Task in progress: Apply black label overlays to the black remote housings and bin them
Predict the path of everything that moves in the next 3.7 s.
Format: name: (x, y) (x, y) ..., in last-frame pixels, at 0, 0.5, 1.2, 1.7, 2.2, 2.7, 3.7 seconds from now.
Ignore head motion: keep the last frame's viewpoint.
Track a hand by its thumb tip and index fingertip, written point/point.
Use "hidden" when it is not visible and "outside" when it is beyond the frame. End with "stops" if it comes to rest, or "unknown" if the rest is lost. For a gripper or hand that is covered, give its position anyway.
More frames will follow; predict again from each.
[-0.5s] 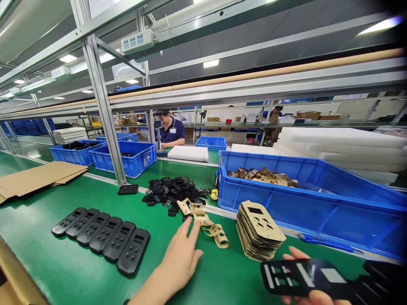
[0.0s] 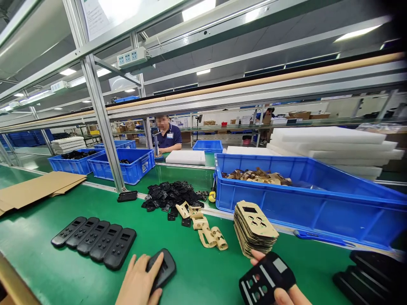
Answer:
black remote housing: (160, 269) (222, 267) (233, 288) (233, 286) (233, 291) (233, 285) outside
black label overlay: hidden hidden (236, 293) (235, 291) (234, 294) (233, 288) outside
left hand: (153, 289)/(160, 252) (222, 262)/(221, 246) (221, 275)/(228, 265) (224, 276)/(228, 265) (233, 291)/(230, 266) outside/(233, 266) outside/(239, 277)

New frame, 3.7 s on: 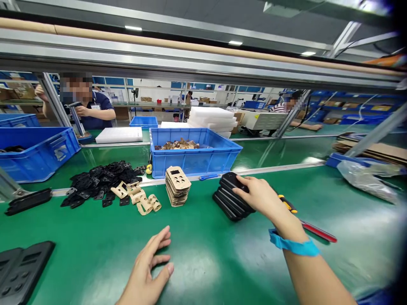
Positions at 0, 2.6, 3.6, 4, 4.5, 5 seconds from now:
black remote housing: (27, 271) (100, 254) (164, 242) stops
black label overlay: (178, 178) (188, 215) (168, 237) (165, 240) stops
left hand: (171, 260)/(168, 228) (95, 277)/(94, 233) (156, 233)/(163, 223) (157, 232)/(162, 222) (161, 235)/(164, 222) (165, 241)/(166, 221)
right hand: (236, 185)/(234, 177) (194, 205)/(181, 200) (173, 220)/(170, 208) (169, 226)/(166, 215) (169, 229)/(167, 214) (169, 228)/(167, 221)

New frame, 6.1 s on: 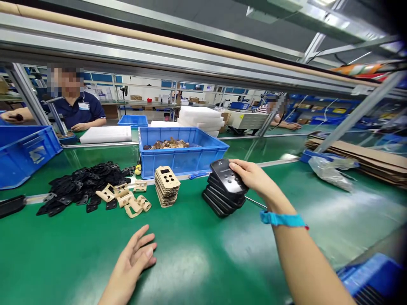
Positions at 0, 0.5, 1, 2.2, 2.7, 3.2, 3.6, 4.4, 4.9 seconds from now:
black remote housing: outside outside outside outside outside outside (112, 245) (147, 243) (142, 239)
black label overlay: (167, 177) (166, 178) (160, 211) (174, 218) (199, 195) (185, 214) (178, 231) (186, 224) (183, 222)
tan backing paper: (167, 177) (166, 178) hidden (156, 236) (125, 201) hidden hidden hidden hidden
left hand: (150, 242)/(147, 227) (147, 238)/(151, 231) (140, 234)/(143, 222) (145, 237)/(143, 246) (129, 220)/(130, 206) outside (119, 261)/(105, 223) (145, 244)/(145, 223) (141, 236)/(143, 218)
right hand: (227, 165)/(221, 165) (182, 183)/(177, 177) (174, 202)/(170, 197) (183, 222)/(168, 203) (222, 185)/(199, 180) (199, 199)/(179, 195) (194, 211)/(172, 202) (177, 214)/(176, 198) (177, 210)/(175, 198)

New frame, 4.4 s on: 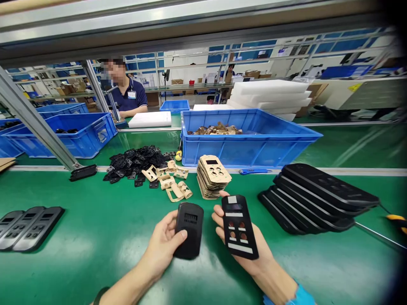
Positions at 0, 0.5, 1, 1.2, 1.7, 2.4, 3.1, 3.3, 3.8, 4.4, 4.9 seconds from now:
black remote housing: (188, 230) (184, 225) (192, 235) (192, 235) (196, 236) (196, 238) (192, 234) (191, 235) (334, 165) (332, 177) (332, 177)
black label overlay: (239, 226) (236, 223) (221, 222) (220, 223) (198, 237) (198, 238) (193, 233) (192, 234) (333, 162) (332, 175) (332, 175)
left hand: (186, 230)/(186, 210) (183, 222)/(184, 204) (198, 251)/(194, 216) (198, 248)/(196, 217) (189, 228)/(194, 217) (196, 238)/(196, 215) (194, 237)/(187, 210) (195, 233)/(187, 213) (189, 230)/(192, 218) (153, 198)/(185, 195) (167, 207)/(167, 190)
right hand: (226, 211)/(226, 192) (229, 206)/(225, 192) (221, 208)/(217, 197) (222, 207)/(217, 197) (204, 218)/(199, 207) (202, 219)/(202, 201) (198, 225)/(196, 207) (197, 226)/(195, 209) (344, 151)/(319, 142) outside/(135, 294) (219, 182)/(210, 174)

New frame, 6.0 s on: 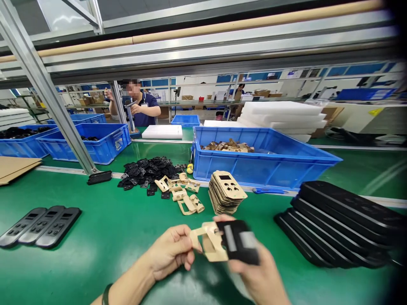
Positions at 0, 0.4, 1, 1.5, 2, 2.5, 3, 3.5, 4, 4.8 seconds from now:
black remote housing: (59, 226) (59, 226) (84, 235) (191, 239) (202, 254) (203, 250) (205, 249) (206, 248) (206, 248) (356, 199)
black label overlay: (238, 241) (269, 222) (237, 238) (246, 252) (213, 245) (206, 247) (207, 248) (207, 247) (207, 247) (355, 196)
tan backing paper: (209, 241) (181, 191) hidden hidden hidden hidden hidden hidden hidden hidden
left hand: (195, 240)/(191, 244) (183, 209)/(181, 198) (86, 244)/(88, 229) (193, 240)/(194, 213) (196, 237)/(201, 230) (194, 238)/(199, 230) (202, 246)/(201, 228) (227, 285)/(198, 223) (204, 246)/(191, 222) (196, 242)/(209, 238)
right hand: (234, 260)/(222, 219) (278, 225)/(262, 206) (236, 234)/(222, 219) (268, 239)/(231, 223) (219, 230)/(216, 217) (210, 240)/(207, 224) (210, 241)/(210, 221) (209, 241)/(207, 231) (210, 242)/(209, 221) (349, 192)/(346, 178)

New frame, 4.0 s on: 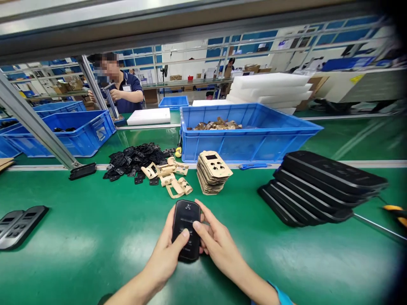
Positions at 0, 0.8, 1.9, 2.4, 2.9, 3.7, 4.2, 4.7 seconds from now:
black remote housing: (186, 230) (329, 163) (390, 164) stops
black remote housing: (23, 226) (23, 226) (23, 226) (23, 226) (23, 226) (23, 226) (52, 224) (136, 224)
black remote housing: (7, 224) (7, 224) (7, 224) (7, 224) (7, 224) (7, 224) (16, 239) (94, 217)
black label overlay: (187, 230) (331, 160) (392, 160) stops
black label overlay: (215, 164) (215, 164) (197, 227) (217, 208) (188, 235) hidden hidden (221, 210)
left hand: (187, 227)/(178, 205) (178, 225)/(193, 218) (180, 225)/(175, 228) (175, 216)/(175, 219) (186, 232)/(181, 235) (141, 190)/(140, 168) (68, 218)/(42, 222) (136, 242)/(135, 211)
right hand: (194, 221)/(194, 202) (324, 158)/(322, 144) (194, 237)/(189, 202) (208, 219)/(209, 192) (191, 249)/(177, 219) unknown

